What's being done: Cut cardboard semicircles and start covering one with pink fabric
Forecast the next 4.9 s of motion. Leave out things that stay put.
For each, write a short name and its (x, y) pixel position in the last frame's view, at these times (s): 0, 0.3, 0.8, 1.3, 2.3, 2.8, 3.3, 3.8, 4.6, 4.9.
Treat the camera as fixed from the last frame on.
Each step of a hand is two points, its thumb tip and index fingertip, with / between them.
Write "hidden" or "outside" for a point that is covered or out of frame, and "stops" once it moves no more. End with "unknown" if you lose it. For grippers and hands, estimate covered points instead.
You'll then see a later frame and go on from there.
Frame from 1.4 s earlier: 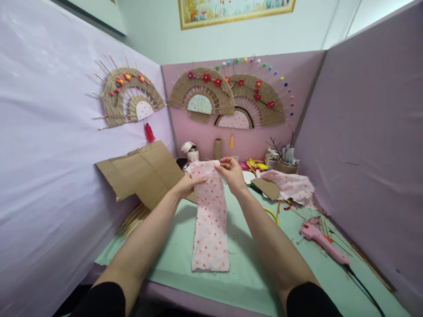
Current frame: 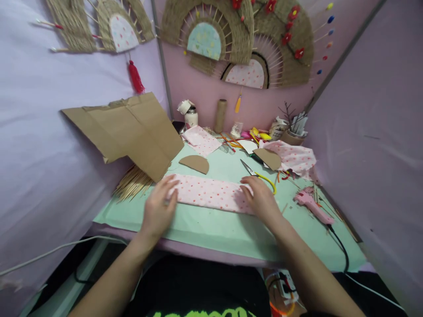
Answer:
left hand: (177, 191)/(182, 181) (211, 195)/(216, 192) (200, 183)/(200, 176) (193, 179)/(195, 176) (193, 177)/(195, 178) (193, 177)/(194, 178) (193, 178)/(194, 179) (194, 177)/(194, 179) (203, 181)/(208, 181) (209, 191)/(214, 193)
right hand: (242, 186)/(238, 184) (220, 195)/(213, 192) (226, 187)/(225, 179) (215, 182)/(214, 181) (213, 182)/(212, 181) (216, 179)/(214, 182) (208, 181)/(208, 181) (217, 178)/(219, 183) (217, 182)/(214, 180) (208, 211)/(206, 200)

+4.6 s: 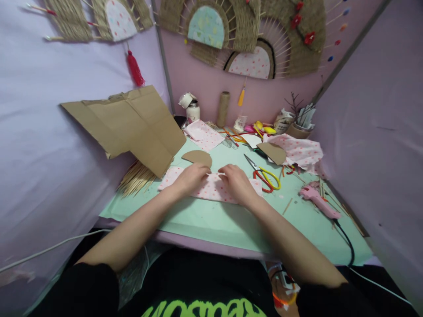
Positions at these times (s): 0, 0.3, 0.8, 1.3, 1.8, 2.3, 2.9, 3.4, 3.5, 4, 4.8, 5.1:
brown cardboard semicircle: (198, 158) (198, 158) (198, 158) (198, 158) (198, 158) (198, 158) (198, 158) (198, 158) (198, 158) (212, 154) (236, 193) (237, 194)
left hand: (206, 176)/(211, 175) (213, 186)/(217, 188) (212, 186)/(218, 186) (222, 220)/(215, 189) (171, 196)/(172, 187) (162, 196)/(166, 195) (222, 196)/(219, 180) (223, 198)/(219, 180) stops
right hand: (220, 176)/(217, 174) (212, 206)/(209, 195) (237, 228)/(239, 196) (227, 233)/(230, 197) (240, 221)/(237, 198) (260, 209)/(258, 209) (224, 203)/(229, 182) (216, 175)/(221, 159) (205, 168)/(210, 153) (214, 164)/(223, 144) (245, 205)/(246, 180) (245, 206)/(244, 182)

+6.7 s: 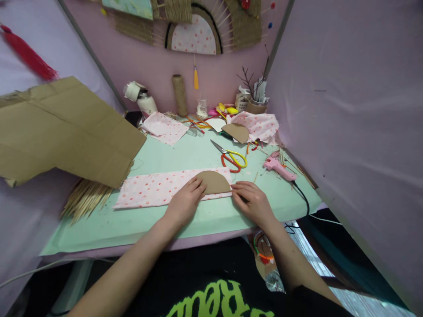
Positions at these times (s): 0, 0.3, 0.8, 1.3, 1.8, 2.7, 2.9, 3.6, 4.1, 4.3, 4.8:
left hand: (204, 192)/(206, 184) (203, 192)/(204, 185) (203, 193)/(206, 186) (199, 194)/(205, 185) (200, 194)/(205, 186) (199, 194)/(203, 181) (190, 196)/(191, 176) (189, 197)/(189, 177) (190, 197)/(191, 178) (190, 198)/(190, 178) (208, 202)/(209, 187)
right hand: (234, 193)/(229, 194) (234, 192)/(229, 194) (235, 192)/(230, 191) (221, 199)/(215, 190) (238, 190)/(231, 179) (228, 187)/(222, 179) (215, 191)/(210, 174) (215, 193)/(212, 168) (214, 193)/(212, 170) (219, 189)/(217, 166) (230, 197)/(220, 189)

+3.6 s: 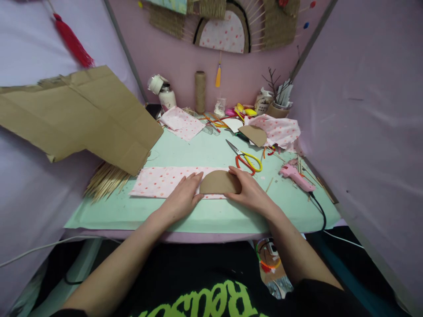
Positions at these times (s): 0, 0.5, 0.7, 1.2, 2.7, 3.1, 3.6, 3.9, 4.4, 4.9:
red and yellow handled scissors: (244, 158) (244, 158) (244, 158) (244, 158) (253, 148) (246, 200) (204, 252) (203, 250) (195, 241) (190, 237)
left hand: (202, 192)/(204, 173) (203, 193)/(205, 175) (202, 194)/(204, 175) (220, 201)/(221, 186) (208, 189)/(220, 185) (194, 193)/(207, 185) (188, 199)/(194, 195) (187, 199)/(192, 196) stops
right hand: (227, 192)/(227, 167) (227, 193)/(226, 169) (233, 189)/(233, 165) (244, 198)/(233, 189) (260, 153)/(265, 150) (235, 211)/(247, 210) (194, 241)/(200, 252) (195, 239)/(198, 253) (189, 229)/(189, 241) (187, 223)/(185, 239)

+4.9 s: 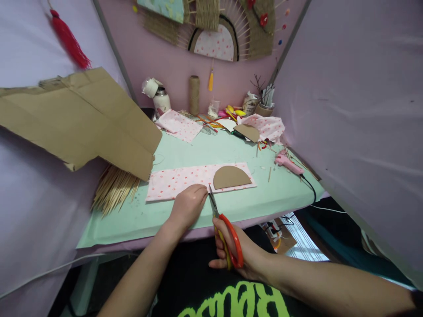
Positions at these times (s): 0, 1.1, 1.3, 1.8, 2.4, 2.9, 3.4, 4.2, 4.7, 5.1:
red and yellow handled scissors: (222, 226) (220, 226) (222, 223) (221, 219) (219, 219) (220, 219) (219, 220) (217, 214) (217, 212) (217, 210)
right hand: (214, 216)/(214, 231) (211, 212)/(216, 234) (213, 208)/(217, 232) (212, 203)/(214, 227) (214, 198)/(212, 229) (213, 202)/(215, 229) (210, 203)/(214, 232) (210, 196)/(214, 223) (209, 195)/(213, 220) (208, 193)/(212, 219)

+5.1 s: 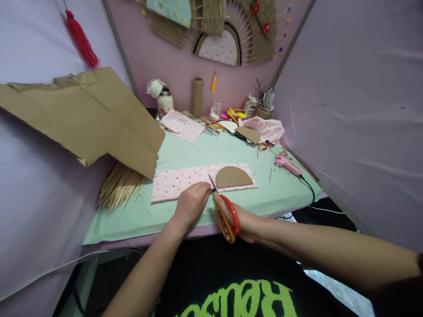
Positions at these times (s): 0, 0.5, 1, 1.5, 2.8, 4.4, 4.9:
red and yellow handled scissors: (223, 207) (222, 205) (222, 204) (221, 202) (220, 197) (218, 190) (217, 189)
right hand: (213, 191)/(217, 216) (214, 189)/(217, 214) (211, 189)/(218, 212) (211, 186)/(216, 209) (208, 183)/(214, 200) (205, 176)/(211, 193) (206, 173)/(209, 192)

